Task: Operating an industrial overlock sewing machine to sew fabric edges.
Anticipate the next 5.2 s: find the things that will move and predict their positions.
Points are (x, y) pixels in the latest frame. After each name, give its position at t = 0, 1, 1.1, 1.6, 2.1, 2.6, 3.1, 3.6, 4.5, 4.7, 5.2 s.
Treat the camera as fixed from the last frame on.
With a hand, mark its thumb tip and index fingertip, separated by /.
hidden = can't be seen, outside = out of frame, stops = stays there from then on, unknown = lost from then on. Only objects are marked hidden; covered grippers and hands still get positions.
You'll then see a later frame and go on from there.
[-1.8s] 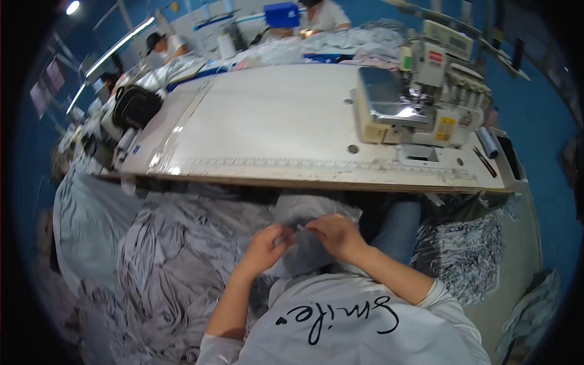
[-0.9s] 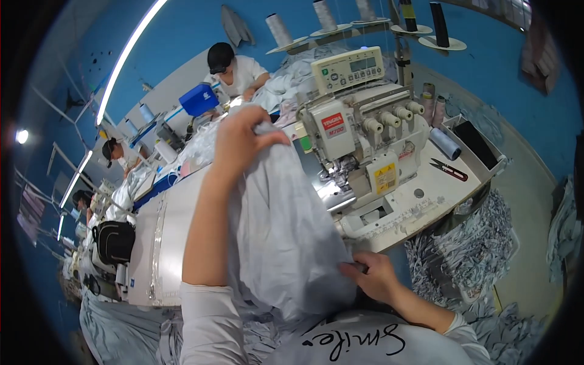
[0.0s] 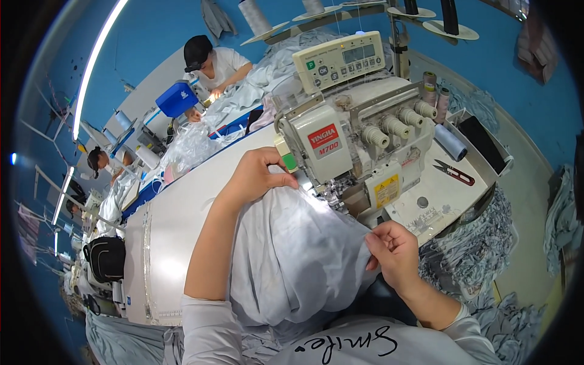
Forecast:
light gray fabric garment: (292, 255) (291, 254) (291, 255) (293, 250) (288, 259) (284, 259) (280, 253) (273, 246) (274, 239) (292, 245) (281, 241)
left hand: (293, 183)/(288, 170) (291, 163)/(288, 155) (292, 163)/(288, 155) (277, 286)/(252, 254) (220, 268)/(221, 261) (216, 237)/(219, 236) (208, 222)/(211, 217) (192, 185)/(194, 180) (206, 170)/(198, 163) (232, 160)/(224, 147) (174, 169)/(176, 168)
right hand: (368, 238)/(369, 239) (358, 229)/(356, 234) (358, 229)/(356, 234) (355, 236)/(355, 237) (349, 236)/(348, 240) (351, 236)/(349, 239) (352, 235)/(351, 240) (351, 236)/(351, 242) (350, 236)/(355, 241) (362, 236)/(367, 233) (453, 185)/(454, 171)

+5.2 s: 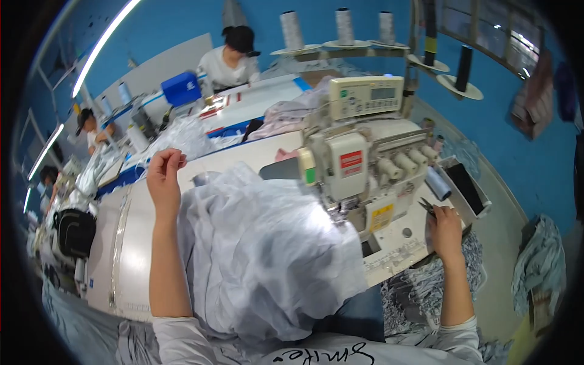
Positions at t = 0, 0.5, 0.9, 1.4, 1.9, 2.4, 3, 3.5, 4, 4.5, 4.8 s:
light gray fabric garment: (269, 251) (268, 268) (246, 284) (242, 297) (239, 287) (238, 287) (233, 293) (241, 291) (239, 294) (236, 296) (212, 299)
red-handled thread snips: (429, 208) (433, 217) (367, 294) (307, 310) (299, 275) (276, 223) (263, 193) (297, 215) (287, 226) (288, 219) (277, 225)
left hand: (174, 158)/(177, 157) (247, 229)/(246, 209) (213, 282)/(210, 283) (262, 222)/(250, 209) (247, 205)/(249, 201) (238, 198)/(245, 193) (251, 217)/(257, 205) (272, 227)/(275, 232) (251, 214)/(258, 219) (249, 212)/(256, 217) (205, 195)/(214, 200)
right hand: (434, 221)/(436, 209) (437, 222)/(439, 221) (377, 288)/(381, 286) (318, 312)/(323, 304) (302, 268)/(304, 263) (281, 221)/(285, 202) (264, 208)/(267, 201) (294, 216)/(293, 212) (290, 227)/(302, 215) (288, 220)/(302, 212) (276, 229)/(293, 214)

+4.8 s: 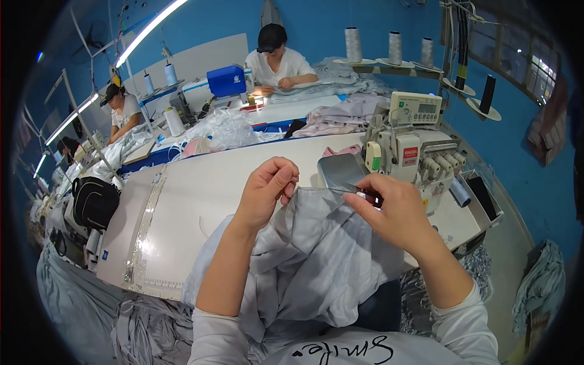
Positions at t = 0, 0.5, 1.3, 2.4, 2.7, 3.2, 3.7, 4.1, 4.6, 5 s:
light gray fabric garment: (301, 255) (299, 261) (318, 253) (325, 238) (323, 218) (320, 204) (291, 203) (335, 213) (326, 226) (333, 222)
red-handled thread snips: (360, 193) (318, 188) (442, 224) (448, 225) stops
left hand: (287, 167)/(294, 174) (275, 166)/(284, 171) (294, 306)/(288, 287) (218, 167)/(221, 158) (219, 125)/(221, 122) (219, 51)/(215, 50) (183, 21)/(177, 22) (289, 264)/(278, 230) (243, 230)/(234, 239) (215, 139)/(208, 146)
right hand: (352, 200)/(365, 190) (315, 201)/(332, 186) (447, 226)/(454, 219) (390, 236)/(390, 245) (389, 239)/(391, 245) (389, 239)/(392, 244) (389, 241)/(387, 246) (390, 238)/(392, 242) stops

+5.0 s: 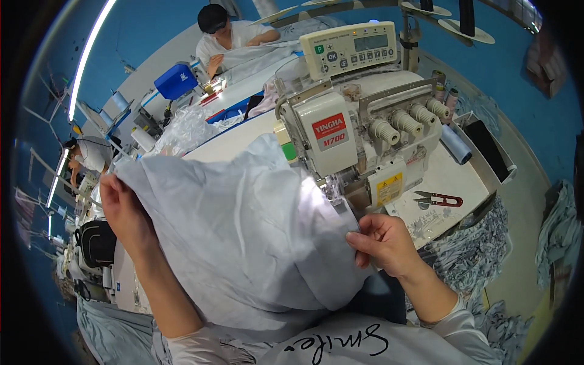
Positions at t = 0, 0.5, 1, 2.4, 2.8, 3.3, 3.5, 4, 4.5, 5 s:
light gray fabric garment: (255, 237) (267, 247) (242, 225) (241, 221) (237, 205) (269, 211) (256, 224) (256, 223) (254, 225) (248, 210)
left hand: (126, 179)/(122, 189) (194, 248)/(192, 247) (119, 132)/(118, 129) (133, 84)/(133, 85) (115, 59)/(116, 63) (219, 193)/(210, 172) (236, 231)/(233, 228) (179, 145)/(175, 151) (185, 149)/(179, 147) (308, 265)/(290, 235)

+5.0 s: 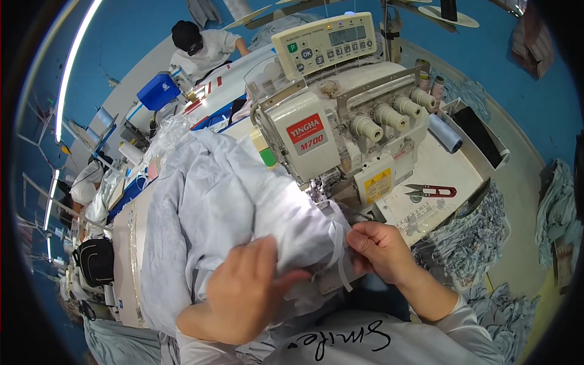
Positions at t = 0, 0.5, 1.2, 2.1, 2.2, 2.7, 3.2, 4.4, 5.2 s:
light gray fabric garment: (233, 224) (214, 217) (225, 227) (218, 219) (217, 214) (196, 232) (222, 260) (223, 256) (261, 267)
left hand: (300, 275)/(277, 247) (321, 263)/(338, 240) (309, 264)/(322, 256) (296, 250)/(314, 232) (291, 244)/(311, 228) (263, 220)/(267, 200) (262, 233)/(254, 228) (293, 239)/(313, 219) (196, 304)/(191, 304)
right hand: (348, 237)/(345, 245) (347, 252)/(348, 246) (352, 256)/(347, 245) (342, 236)/(336, 221) (338, 242)/(336, 225) (327, 302)/(323, 293) (333, 296)/(338, 282) (344, 246)/(344, 251) (337, 243)/(343, 249)

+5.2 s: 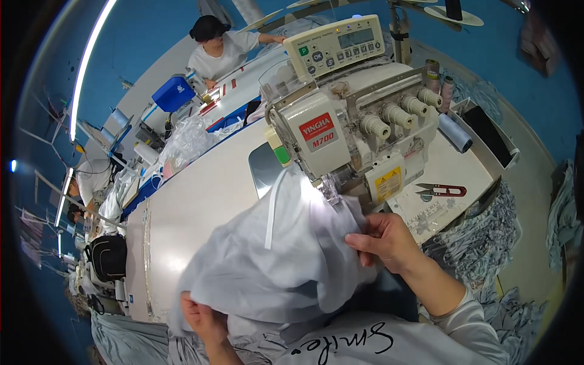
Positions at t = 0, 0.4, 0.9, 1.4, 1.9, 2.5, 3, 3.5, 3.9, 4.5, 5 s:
light gray fabric garment: (274, 260) (276, 266) (264, 260) (265, 237) (265, 247) (269, 242) (253, 230) (261, 229) (266, 241) (243, 229) (234, 203)
left hand: (207, 296)/(202, 296) (173, 302)/(161, 292) (133, 282)/(129, 283) (160, 249)/(153, 211) (151, 236)/(141, 237) (243, 279)/(236, 266) (138, 164)/(134, 152) (188, 183)/(176, 161) (197, 236)/(196, 233) (128, 135)/(128, 131) (110, 61)/(107, 60)
right hand: (348, 237)/(354, 243) (349, 237)/(354, 242) (349, 238)/(355, 243) (351, 236)/(356, 242) (348, 236)/(354, 242) (348, 237)/(357, 244) (352, 237)/(364, 241) (352, 234)/(365, 243) (351, 236)/(363, 241) (353, 236)/(364, 242) (351, 237)/(369, 242)

